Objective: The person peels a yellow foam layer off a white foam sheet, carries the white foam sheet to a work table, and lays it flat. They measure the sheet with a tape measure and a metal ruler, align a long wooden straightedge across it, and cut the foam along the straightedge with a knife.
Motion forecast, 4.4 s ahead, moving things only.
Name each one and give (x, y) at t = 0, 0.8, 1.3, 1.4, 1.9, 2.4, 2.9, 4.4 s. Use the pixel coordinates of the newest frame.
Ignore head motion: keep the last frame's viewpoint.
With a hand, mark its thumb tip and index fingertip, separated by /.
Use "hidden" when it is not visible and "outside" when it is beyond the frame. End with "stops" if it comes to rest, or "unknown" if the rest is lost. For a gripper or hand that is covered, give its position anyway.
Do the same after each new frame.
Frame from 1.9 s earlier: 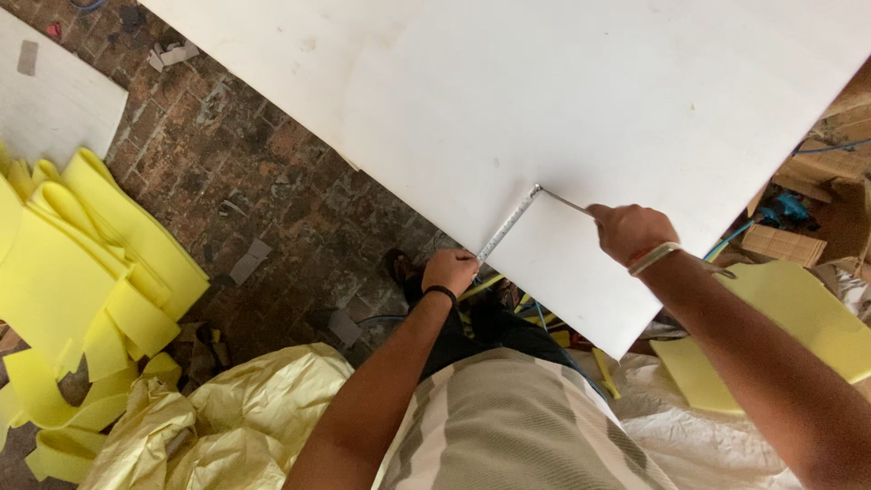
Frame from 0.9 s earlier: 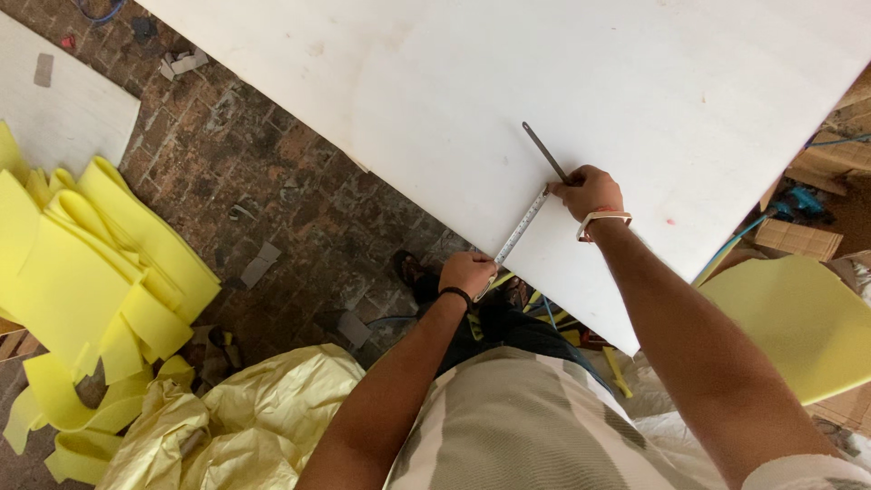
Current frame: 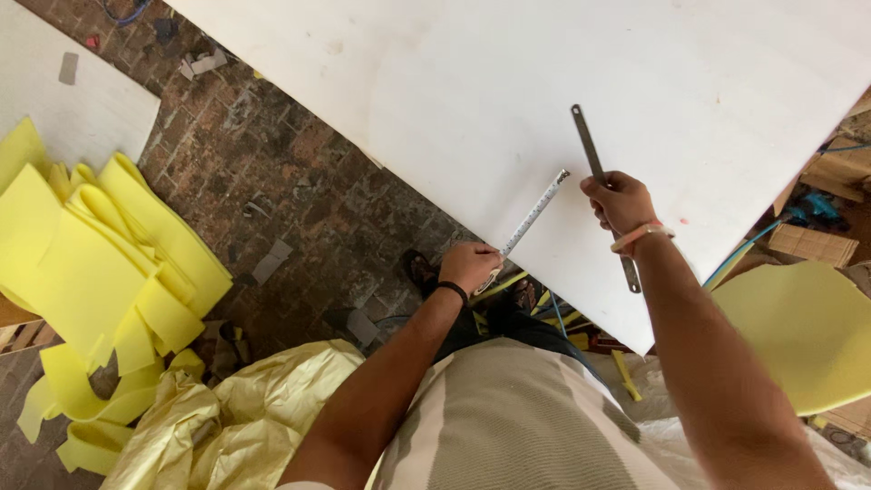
blue tape measure: (495, 264) (534, 206) (564, 159) (564, 159) (564, 159) (564, 159) (564, 159) hidden
flat metal blade knife: (603, 188) (626, 345) outside outside outside (512, 302) (426, 149) (278, 3)
long wooden straightedge: hidden hidden outside outside outside (506, 260) (325, 82) outside
left hand: (502, 255)/(500, 258) (533, 117)/(535, 110) (566, 276)/(590, 272) (544, 320)/(566, 322) (491, 325)/(504, 324) (482, 318)/(497, 294) (308, 34)/(341, 61) outside
right hand: (584, 184)/(586, 191) (622, 324)/(614, 325) outside outside outside (497, 282)/(514, 271) (389, 157)/(431, 128) (265, 12)/outside

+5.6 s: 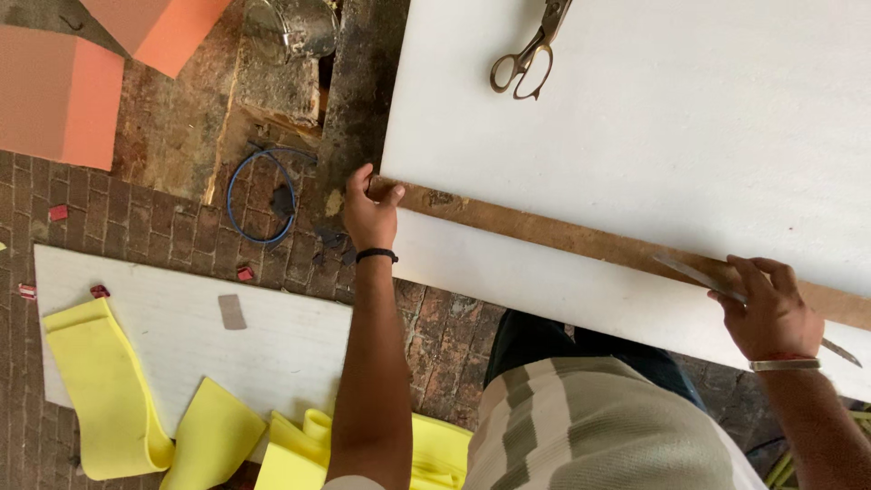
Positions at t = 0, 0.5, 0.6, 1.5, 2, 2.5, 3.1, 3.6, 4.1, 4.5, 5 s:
flat metal blade knife: (742, 299) (732, 303) (730, 304) outside outside outside outside outside outside (856, 206) (682, 219)
long wooden straightedge: (646, 256) (638, 256) (636, 257) (828, 314) (835, 315) (829, 316) (822, 312) (805, 308) (814, 278) (686, 217) (651, 212)
left hand: (402, 185)/(371, 166) (398, 193)/(371, 175) (395, 194)/(370, 173) (785, 277)/(792, 237) (851, 292)/(868, 195) (859, 303)/(870, 191) (849, 296)/(861, 191) (852, 298)/(862, 191) (860, 238)/(867, 177) (591, 205)/(550, 184) (576, 248)/(525, 205)
right hand: (713, 294)/(735, 265) (709, 296)/(728, 266) (704, 297)/(722, 265) outside outside outside outside outside outside (823, 220)/(811, 194) (675, 233)/(660, 223)

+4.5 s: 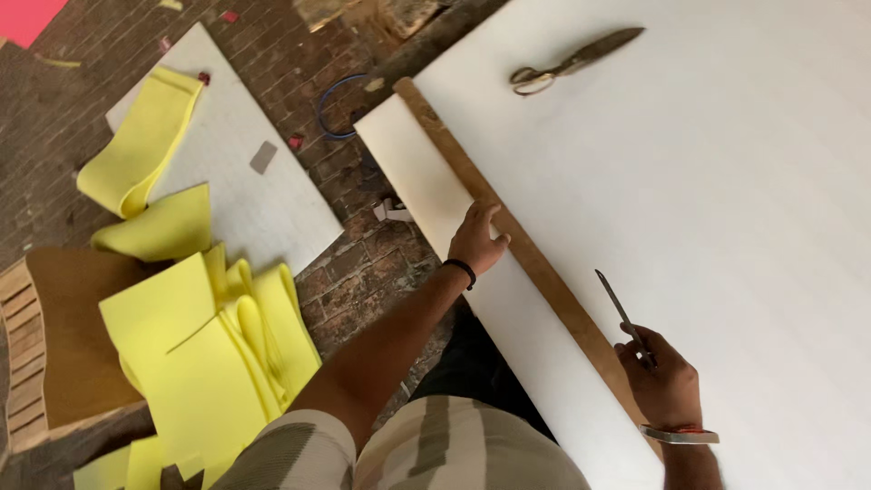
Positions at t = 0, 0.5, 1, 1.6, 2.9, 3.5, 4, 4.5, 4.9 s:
flat metal blade knife: (645, 351) (553, 293) (550, 286) (550, 286) (551, 286) (552, 285) (554, 286) (558, 289) (569, 297)
long wooden straightedge: (548, 282) (534, 265) (527, 258) (523, 255) (525, 253) (523, 253) (523, 252) (525, 252) (541, 265)
left hand: (507, 236)/(496, 206) (482, 266)/(476, 215) (479, 257)/(474, 215) (498, 222)/(486, 214) (479, 240)/(479, 245) (477, 240)/(477, 245) (477, 241)/(478, 244) (480, 262)/(476, 217) (473, 233)/(479, 236)
right hand: (621, 345)/(628, 326) (541, 296)/(542, 289) (539, 288)/(537, 289) (541, 287)/(538, 288) (542, 285)/(540, 287) (542, 285)/(540, 287) (543, 285)/(541, 287) (547, 286)/(546, 288) (557, 291)/(556, 292)

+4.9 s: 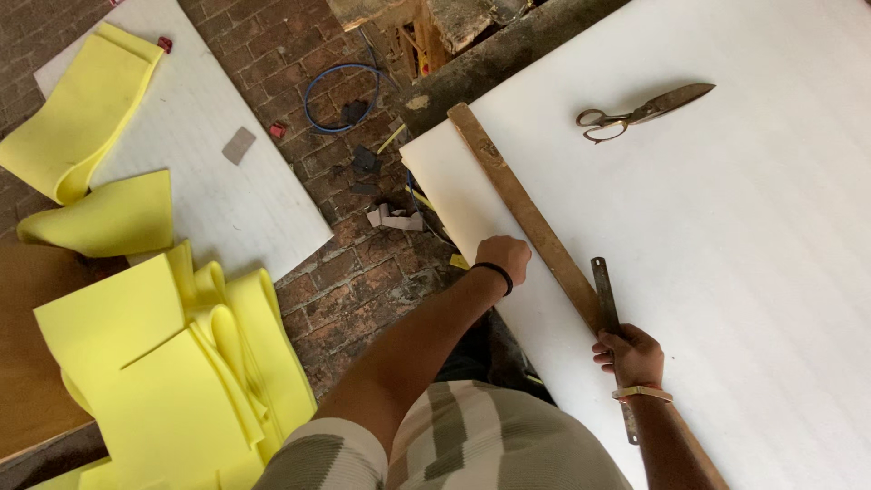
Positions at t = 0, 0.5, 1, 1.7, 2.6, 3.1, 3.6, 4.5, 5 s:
flat metal blade knife: (615, 340) (614, 336) (601, 322) (615, 357) (536, 221) (537, 221) (542, 239) outside outside
long wooden straightedge: (592, 308) (590, 307) (585, 302) (602, 347) (576, 329) (577, 326) (566, 329) (603, 435) (630, 461)
left hand: (512, 264)/(516, 266) (503, 271)/(517, 264) (503, 301)/(509, 264) (491, 182)/(493, 170) (462, 155)/(469, 142) (470, 147)/(463, 141) (465, 144)/(453, 137) (646, 447)/(722, 391) (634, 427)/(700, 372)
right hand: (605, 334)/(601, 333) (606, 329)/(601, 331) (595, 322)/(589, 323) (605, 354)/(601, 357) (507, 209)/(534, 218) (508, 208)/(533, 222) (526, 226)/(538, 233) outside outside

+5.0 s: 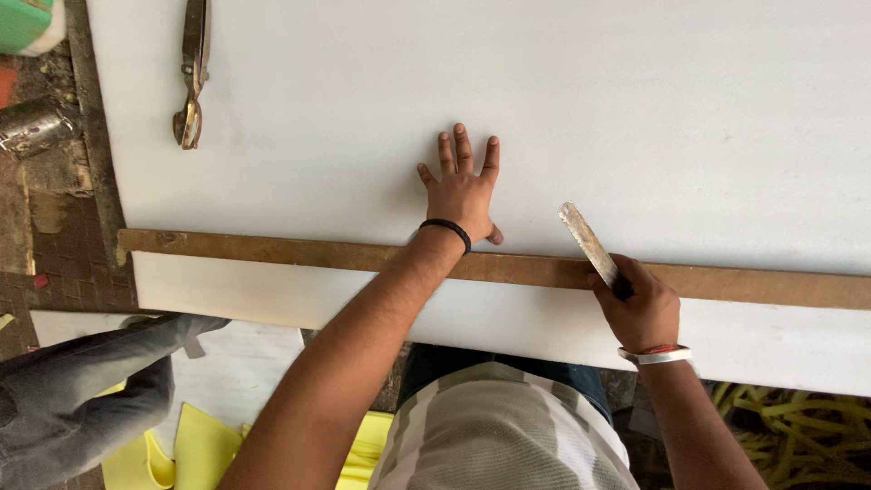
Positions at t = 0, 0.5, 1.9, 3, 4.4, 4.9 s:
flat metal blade knife: (619, 284) (688, 283) (691, 268) (748, 279) (731, 299) (730, 291)
long wooden straightedge: (524, 269) (545, 278) (522, 265) (511, 261) (539, 267) (529, 263)
left hand: (497, 244)/(491, 143) (594, 262)/(596, 148) (472, 239)/(512, 143) (487, 221)/(517, 138) (517, 245)/(530, 138) (519, 244)/(531, 136)
right hand: (593, 278)/(610, 259) (652, 281)/(672, 265) (652, 267)/(669, 254) (723, 280)/(742, 261) (694, 298)/(718, 261) (694, 291)/(716, 256)

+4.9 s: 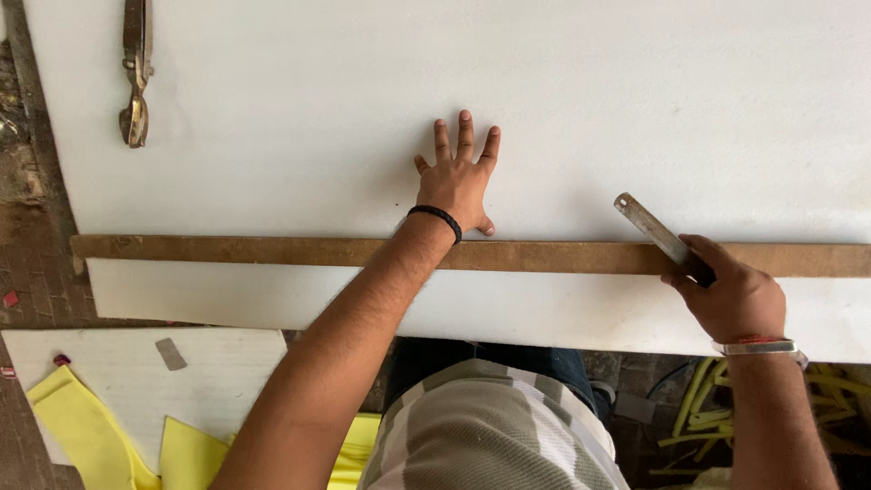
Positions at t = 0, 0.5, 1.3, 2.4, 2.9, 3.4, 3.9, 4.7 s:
flat metal blade knife: (701, 272) (700, 252) (281, 175) (110, 200) (125, 208) (252, 202) (243, 196) (360, 196)
long wooden straightedge: (504, 256) (462, 248) (328, 213) (304, 217) (320, 216) (363, 213) (383, 205) (399, 207)
left hand: (491, 238)/(496, 128) (486, 196)/(484, 127) (229, 229)/(164, 220) (230, 230)/(169, 212) (231, 230)/(202, 222) (226, 226)/(160, 216) (335, 226)/(291, 217) (372, 210)/(325, 203)
right hand: (667, 275)/(686, 238) (668, 249)/(681, 214) (305, 210)/(300, 191) (147, 210)/(115, 188) (157, 220)/(111, 198) (278, 197)/(238, 201) (260, 210)/(222, 190) (380, 193)/(340, 197)

